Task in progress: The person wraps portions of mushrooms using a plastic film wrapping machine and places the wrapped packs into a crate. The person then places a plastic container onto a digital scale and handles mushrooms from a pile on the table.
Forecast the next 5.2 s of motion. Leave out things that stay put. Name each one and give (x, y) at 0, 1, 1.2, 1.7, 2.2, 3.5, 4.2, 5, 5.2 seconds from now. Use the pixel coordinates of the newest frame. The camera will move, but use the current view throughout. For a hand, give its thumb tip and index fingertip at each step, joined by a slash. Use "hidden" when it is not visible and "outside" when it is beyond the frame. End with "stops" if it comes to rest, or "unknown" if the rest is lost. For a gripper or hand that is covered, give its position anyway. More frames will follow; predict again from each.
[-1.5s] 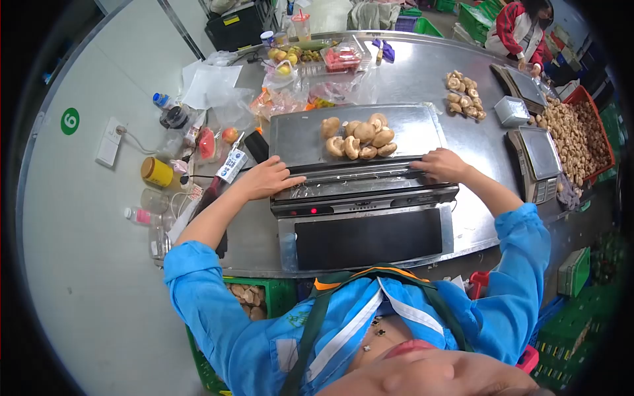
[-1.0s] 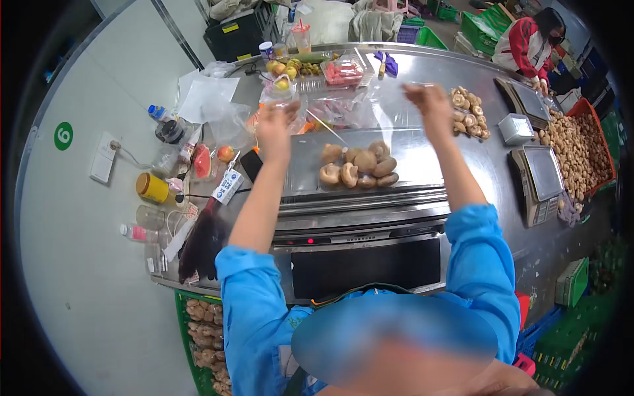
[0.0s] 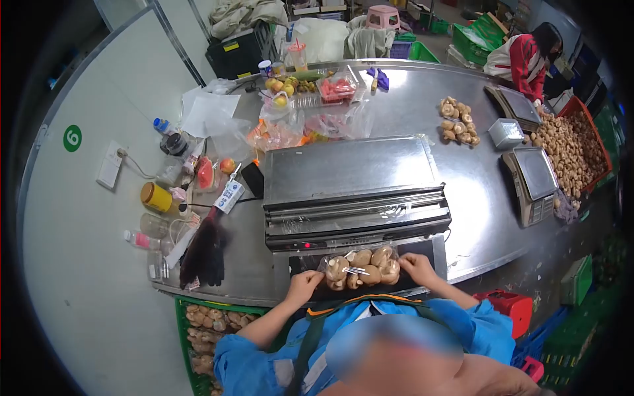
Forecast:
clear tray of mushrooms: (361, 269) (376, 330) (350, 313) (216, 391) (200, 376) hidden hidden hidden hidden
clear tray of mushrooms: (459, 132) (459, 132) (459, 132) (459, 132) (459, 132) (465, 140) (490, 234) stops
left hand: (320, 272)/(321, 278) (370, 336)/(379, 327) (317, 343)/(323, 319) outside (189, 373)/(181, 374) (428, 249)/(429, 246) (475, 238)/(479, 220) (478, 265)/(481, 257) (472, 257)/(477, 250)
right hand: (400, 259)/(400, 262) (387, 331)/(376, 312) (358, 298)/(357, 296) (287, 348)/(281, 341) (290, 345)/(284, 338) (451, 136)/(454, 132) (488, 239)/(496, 219) (500, 229)/(506, 222) (508, 230)/(514, 224)

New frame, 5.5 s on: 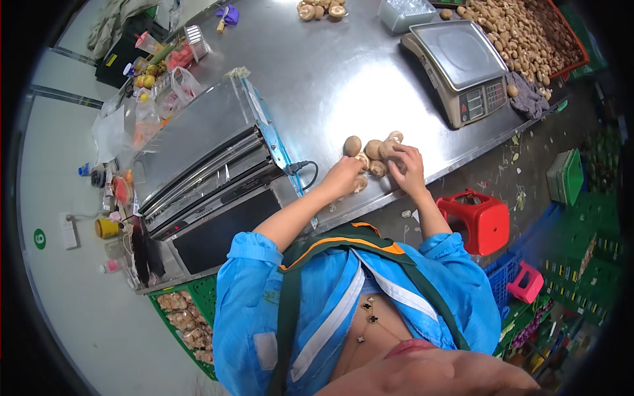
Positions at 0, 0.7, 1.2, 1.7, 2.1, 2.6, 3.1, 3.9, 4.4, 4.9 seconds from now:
clear tray of mushrooms: (374, 157) (384, 156) (339, 121) (168, 159) (158, 167) (158, 167) (166, 179) (207, 236) (241, 265) (227, 306)
clear plastic wrapping film: (210, 183) (210, 183) (210, 183) (210, 183) (201, 184) (148, 164) (191, 164) (203, 189) stops
left hand: (362, 182)/(365, 169) (370, 164)/(368, 145) (333, 125)/(304, 102) (150, 162)/(150, 152) (142, 219)/(145, 207) (97, 215)/(103, 209) (144, 177)/(152, 174) (187, 249)/(196, 250) (224, 271)/(229, 275) (215, 317)/(217, 300)
right hand: (393, 162)/(393, 154) (405, 146)/(412, 138) (356, 115)/(378, 93) (158, 156)/(174, 131) (217, 161)/(205, 153) (142, 130)/(143, 133) (170, 142)/(170, 141) (225, 217)/(235, 221) (258, 255)/(256, 257) (224, 275)/(226, 267)

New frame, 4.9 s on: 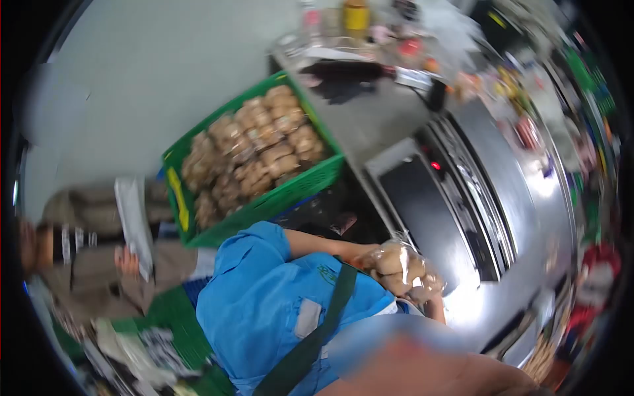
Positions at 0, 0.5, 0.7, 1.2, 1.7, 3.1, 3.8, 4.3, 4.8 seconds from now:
clear tray of mushrooms: (401, 271) (290, 188) (196, 172) (186, 167) (211, 146) hidden hidden hidden hidden
clear tray of mushrooms: (552, 257) (552, 257) (552, 257) (552, 257) (552, 257) (547, 251) (499, 309) (541, 279) (511, 172)
left hand: (400, 270)/(413, 263) (292, 203)/(268, 172) (176, 172)/(178, 168) (179, 161)/(168, 153) (211, 135)/(208, 127) (466, 284)/(472, 285) (491, 310)/(507, 288) (534, 284)/(547, 262) (504, 143)/(506, 131)
right hand: (441, 269)/(433, 258) (292, 219)/(314, 182) (240, 206)/(246, 175) (240, 198)/(240, 188) (303, 215)/(309, 206) (551, 246)/(552, 249) (508, 316)/(513, 319) (545, 289)/(551, 292) (528, 190)/(534, 197)

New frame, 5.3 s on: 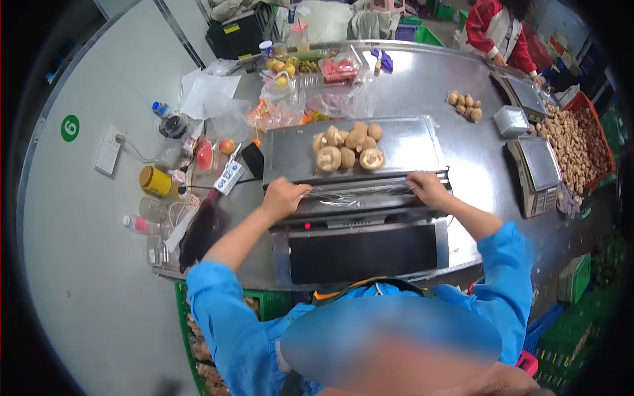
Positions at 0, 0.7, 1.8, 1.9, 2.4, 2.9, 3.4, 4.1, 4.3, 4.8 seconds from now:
clear tray of mushrooms: (348, 148) (352, 175) (374, 298) (376, 316) (258, 332) (239, 306) hidden hidden hidden hidden
clear tray of mushrooms: (465, 105) (465, 105) (465, 105) (465, 105) (465, 105) (465, 105) (465, 105) (462, 114) (472, 163) (482, 203)
clear plastic wrapping film: (357, 193) (351, 174) (360, 202) stops
left hand: (304, 192)/(310, 185) (313, 165)/(315, 169) (367, 299)/(367, 302) (368, 308)/(369, 311) (254, 331)/(241, 320) (229, 305)/(229, 307) (388, 248)/(389, 244) (411, 239)/(413, 235) (423, 243)/(427, 237) (490, 207)/(469, 187)
right hand: (408, 183)/(407, 177) (391, 148)/(383, 152) (363, 310)/(353, 311) (368, 311)/(359, 309) (281, 330)/(276, 306) (296, 302)/(293, 291) (473, 147)/(472, 143) (462, 109)/(463, 107) (472, 161)/(474, 154) (495, 193)/(496, 187)

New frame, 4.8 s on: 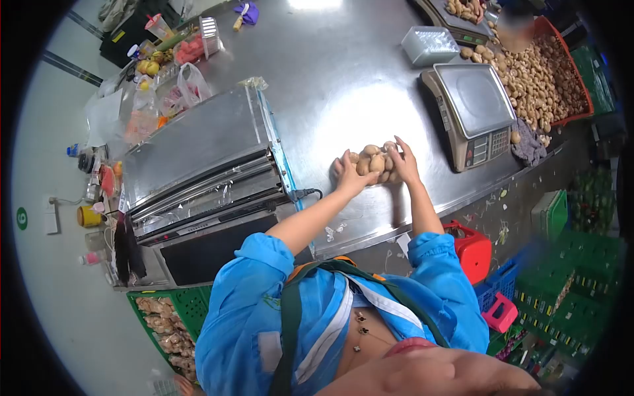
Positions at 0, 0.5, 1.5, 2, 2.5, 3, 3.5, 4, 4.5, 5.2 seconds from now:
clear tray of mushrooms: (372, 165) (202, 127) (149, 174) (177, 157) (175, 190) (205, 254) (218, 297) (242, 329) (174, 321) (181, 338)
clear plastic wrapping film: (206, 196) (206, 196) (192, 203) (176, 147) (178, 184) (192, 202) (192, 202) hidden hidden hidden
left hand: (377, 174)/(345, 150) (199, 136)/(168, 124) (141, 234)/(141, 231) (142, 157)/(145, 150) (139, 203)/(145, 204) (170, 267)/(175, 269) (213, 284)/(221, 286) (244, 314)/(255, 309) (170, 340)/(170, 328) (180, 335)/(178, 334)
right hand: (390, 150)/(397, 140) (212, 96)/(227, 82) (218, 198)/(220, 194) (167, 132)/(171, 129) (175, 171)/(184, 168) (234, 251)/(239, 248) (190, 309)/(186, 308) (238, 352)/(225, 317) (188, 342)/(175, 323) (199, 325)/(197, 318)

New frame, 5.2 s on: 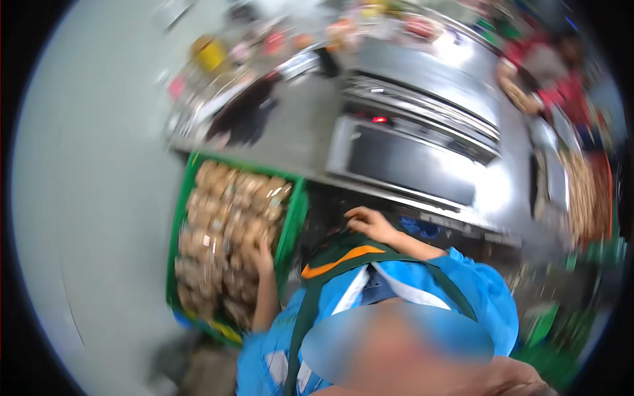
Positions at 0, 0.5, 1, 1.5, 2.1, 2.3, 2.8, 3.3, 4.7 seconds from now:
single brown mushroom: hidden (561, 223) (561, 223) (561, 223) (561, 223) (560, 223) (561, 221) (561, 232) (578, 181)
left hand: (264, 235)/(248, 235) (420, 223)/(420, 206) (515, 285)/(516, 284) (560, 180)/(557, 165) (569, 237)/(567, 237) (565, 247)/(563, 247) (568, 230)/(570, 220) (568, 237)/(569, 227) (573, 175)/(571, 172)
right hand: (351, 225)/(346, 217) (419, 239)/(415, 230) (493, 278)/(493, 272) (520, 275)/(518, 272) (567, 244)/(568, 242) (568, 224)/(568, 227) (567, 223)/(565, 220) (568, 235)/(566, 230) (583, 184)/(581, 182)

